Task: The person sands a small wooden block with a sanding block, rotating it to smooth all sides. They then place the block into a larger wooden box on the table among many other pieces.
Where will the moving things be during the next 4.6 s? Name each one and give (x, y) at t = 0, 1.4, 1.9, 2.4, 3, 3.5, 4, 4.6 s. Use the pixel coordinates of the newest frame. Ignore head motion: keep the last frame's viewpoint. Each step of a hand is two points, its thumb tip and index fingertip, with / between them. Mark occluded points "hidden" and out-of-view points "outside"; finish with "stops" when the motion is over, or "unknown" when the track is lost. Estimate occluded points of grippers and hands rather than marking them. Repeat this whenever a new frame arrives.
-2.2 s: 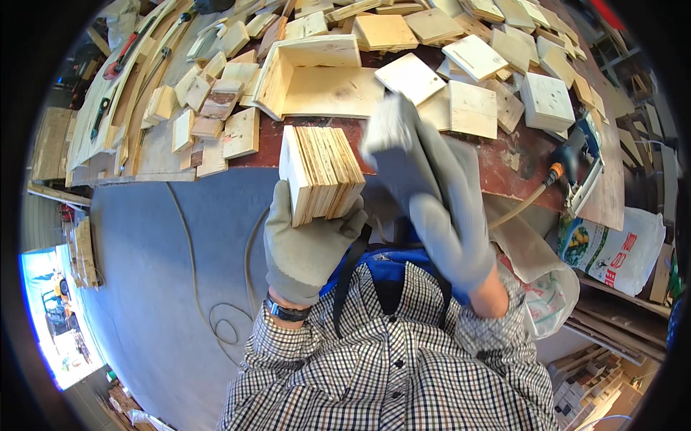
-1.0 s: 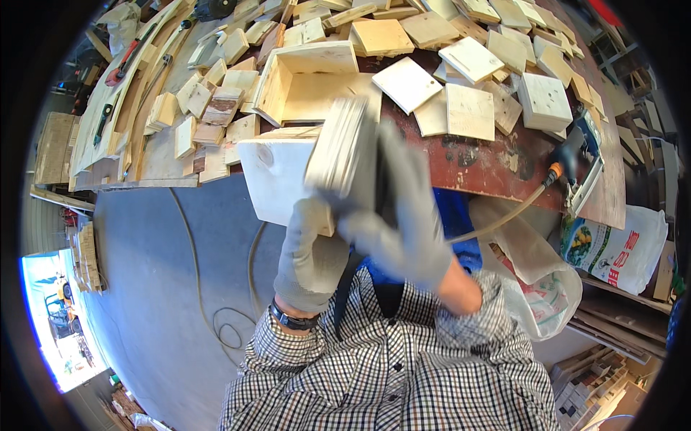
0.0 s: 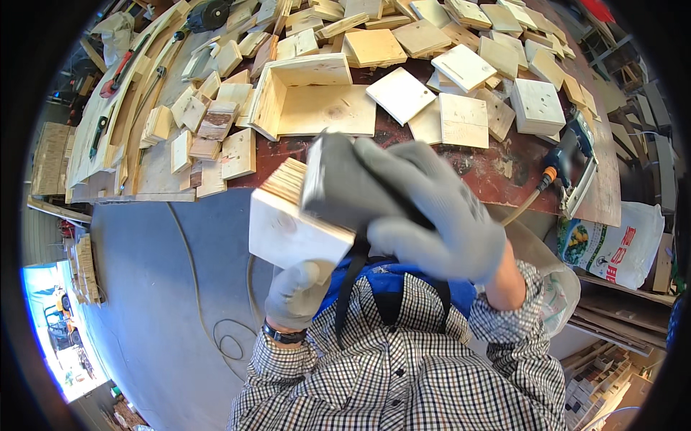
layered plywood block: (289, 221) (276, 220) (333, 222) (315, 206) (317, 239) (316, 235) (326, 230) (318, 230)
dark gray sanding block: (351, 185) (418, 159) (418, 159) (402, 156) (339, 188) (348, 173) (360, 158) (398, 159)
left hand: (311, 272)/(315, 216) (282, 273)/(279, 206) (357, 272)/(279, 184) (329, 252)/(282, 202) (356, 257)/(288, 201) (349, 259)/(280, 208) (354, 265)/(289, 216) (320, 261)/(315, 256)
right hand: (377, 239)/(369, 149) (414, 241)/(404, 223) (333, 271)/(357, 156) (388, 198)/(414, 121) (352, 240)/(356, 158) (355, 214)/(363, 146) (363, 193)/(373, 134) (403, 204)/(412, 131)

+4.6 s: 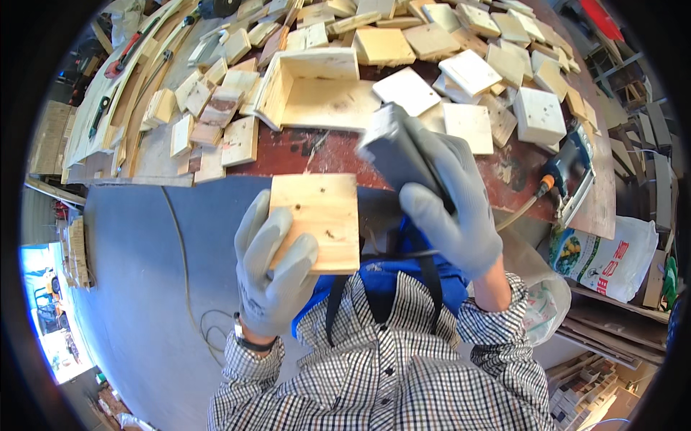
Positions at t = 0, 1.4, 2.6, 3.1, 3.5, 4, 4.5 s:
layered plywood block: (315, 222) (346, 229) (344, 230) (315, 216) (306, 226) (290, 206) (314, 224)
dark gray sanding block: (402, 154) (385, 179) (404, 144) (377, 259) (347, 176) (348, 216) (355, 149)
left hand: (315, 254)/(312, 248) (379, 277)/(284, 180) (357, 270)/(310, 195) (315, 243)/(296, 189) (277, 220)/(310, 196) (250, 213)/(311, 182) (249, 222)/(311, 195)
right hand: (404, 199)/(417, 127) (390, 220)/(385, 176) (404, 173)/(410, 123) (416, 295)/(372, 222) (362, 236)/(371, 145) (368, 269)/(364, 196) (366, 196)/(372, 132)

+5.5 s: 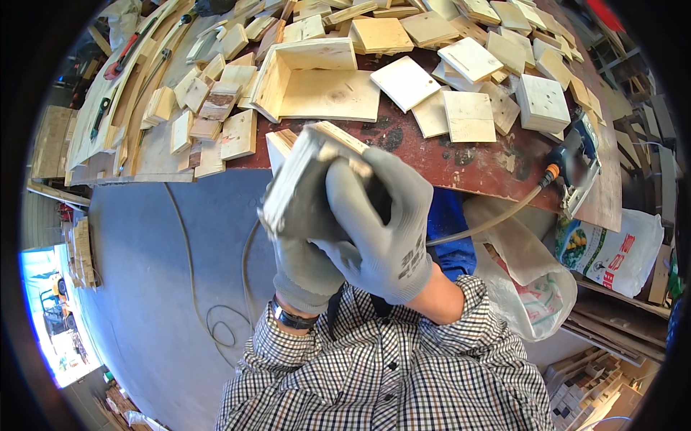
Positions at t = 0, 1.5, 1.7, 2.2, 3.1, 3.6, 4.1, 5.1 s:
layered plywood block: (283, 151) (368, 202) (371, 207) (340, 209) (331, 199) (306, 189) (326, 220) (310, 212)
dark gray sanding block: (313, 185) (396, 156) (387, 146) (430, 172) (389, 140) (337, 203) (404, 145) (390, 217)
left hand: (255, 198)/(320, 158) (368, 249)/(311, 163) (370, 254)/(318, 181) (376, 233)/(278, 174) (341, 220)/(289, 170) (343, 219)/(283, 162) (336, 262)/(302, 180) (273, 241)/(301, 182)
right hand: (332, 219)/(359, 145) (373, 230)/(406, 178) (367, 232)/(397, 178) (439, 188)/(437, 147) (392, 172)/(404, 124) (340, 244)/(353, 170) (410, 173)/(410, 114) (418, 278)/(406, 187)

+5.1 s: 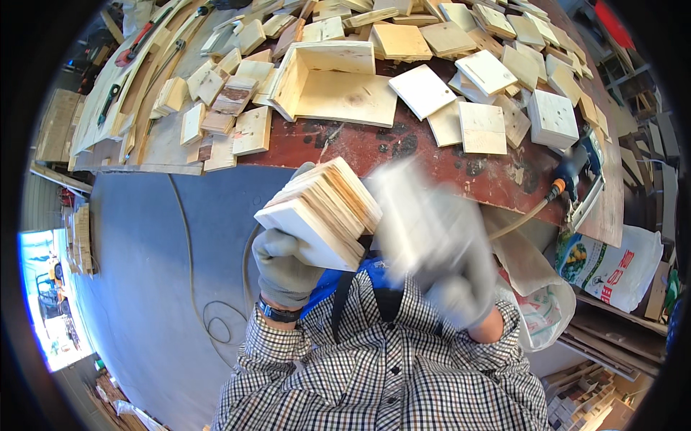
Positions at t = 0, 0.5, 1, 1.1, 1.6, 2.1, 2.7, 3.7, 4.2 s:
layered plywood block: (321, 213) (361, 211) (364, 220) (361, 219) (351, 209) (356, 198) (363, 206) (356, 210) (364, 218)
dark gray sanding block: (408, 221) (452, 185) (409, 198) (409, 199) (410, 210) (409, 212) (422, 189) (397, 228) (434, 151)
left hand: (282, 240)/(312, 183) (367, 244)/(319, 164) (372, 246)/(330, 170) (374, 247)/(319, 171) (382, 246)/(299, 161) (389, 249)/(287, 138) (388, 244)/(327, 166) (369, 234)/(335, 170) (376, 225)/(334, 164)
right hand: (434, 283)/(424, 193) (456, 221)/(466, 153) (414, 218)/(408, 169) (418, 214)/(404, 171) (422, 215)/(403, 175) (399, 239)/(413, 179) (419, 238)/(431, 170) (401, 260)/(386, 226) (432, 195)/(431, 150)

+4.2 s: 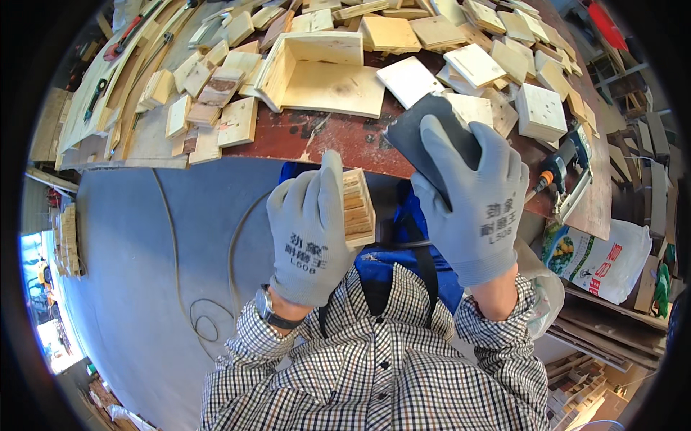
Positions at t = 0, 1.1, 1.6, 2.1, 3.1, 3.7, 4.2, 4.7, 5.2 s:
layered plywood block: (356, 207) (329, 207) (335, 200) (307, 182) (318, 171) (289, 183) (325, 211) (346, 202) (306, 207)
dark gray sanding block: (430, 140) (408, 138) (417, 150) (461, 161) (389, 108) (354, 185) (402, 152) (417, 148) (371, 171)
left hand: (367, 215)/(327, 151) (318, 235)/(289, 150) (261, 180)/(320, 158) (258, 173)/(311, 154) (279, 169)/(332, 154) (325, 217)/(334, 175) (262, 192)/(324, 177) (318, 220)/(333, 171) (344, 236)/(317, 188)
right hand: (427, 184)/(427, 138) (413, 183)/(415, 117) (413, 199)/(423, 133) (458, 203)/(464, 134) (380, 150)/(398, 97) (381, 258)/(367, 157) (424, 155)/(415, 122) (430, 156)/(420, 121) (388, 203)/(380, 140)

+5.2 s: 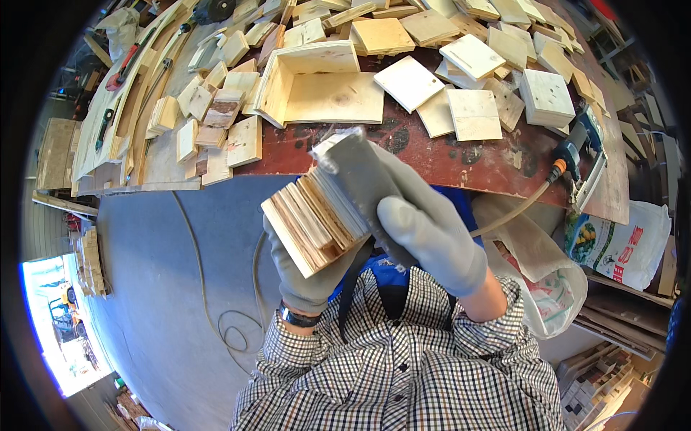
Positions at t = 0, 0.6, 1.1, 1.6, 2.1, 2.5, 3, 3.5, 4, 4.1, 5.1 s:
layered plywood block: (315, 221) (307, 199) (330, 189) (320, 181) (304, 175) (312, 182) (302, 197) (336, 205) (563, 312) (558, 313) hidden
dark gray sanding block: (362, 189) (376, 165) (386, 139) (360, 147) (340, 185) (519, 131) (478, 173) (503, 154) stops
open white woven sack: (534, 269) (534, 269) (534, 269) (534, 269) (534, 269) (534, 269) (534, 269) (534, 269) (534, 269) (590, 282) (593, 272)
left hand: (356, 246)/(324, 201) (268, 202)/(313, 179) (274, 200)/(327, 174) (278, 194)/(340, 170) (286, 197)/(351, 171) (278, 198)/(343, 184) (254, 205)/(310, 190) (297, 218)/(317, 193) (495, 289)/(514, 268) (492, 280)/(509, 261) (511, 246)/(519, 208)
right hand: (383, 217)/(373, 151) (386, 228)/(405, 128) (390, 175)/(411, 115) (363, 186)/(378, 120) (367, 208)/(351, 171) (505, 157)/(536, 117) (495, 197)/(481, 157) (391, 296)/(453, 190) (564, 321)/(569, 304) (559, 319)/(563, 304) (502, 235)/(507, 237)

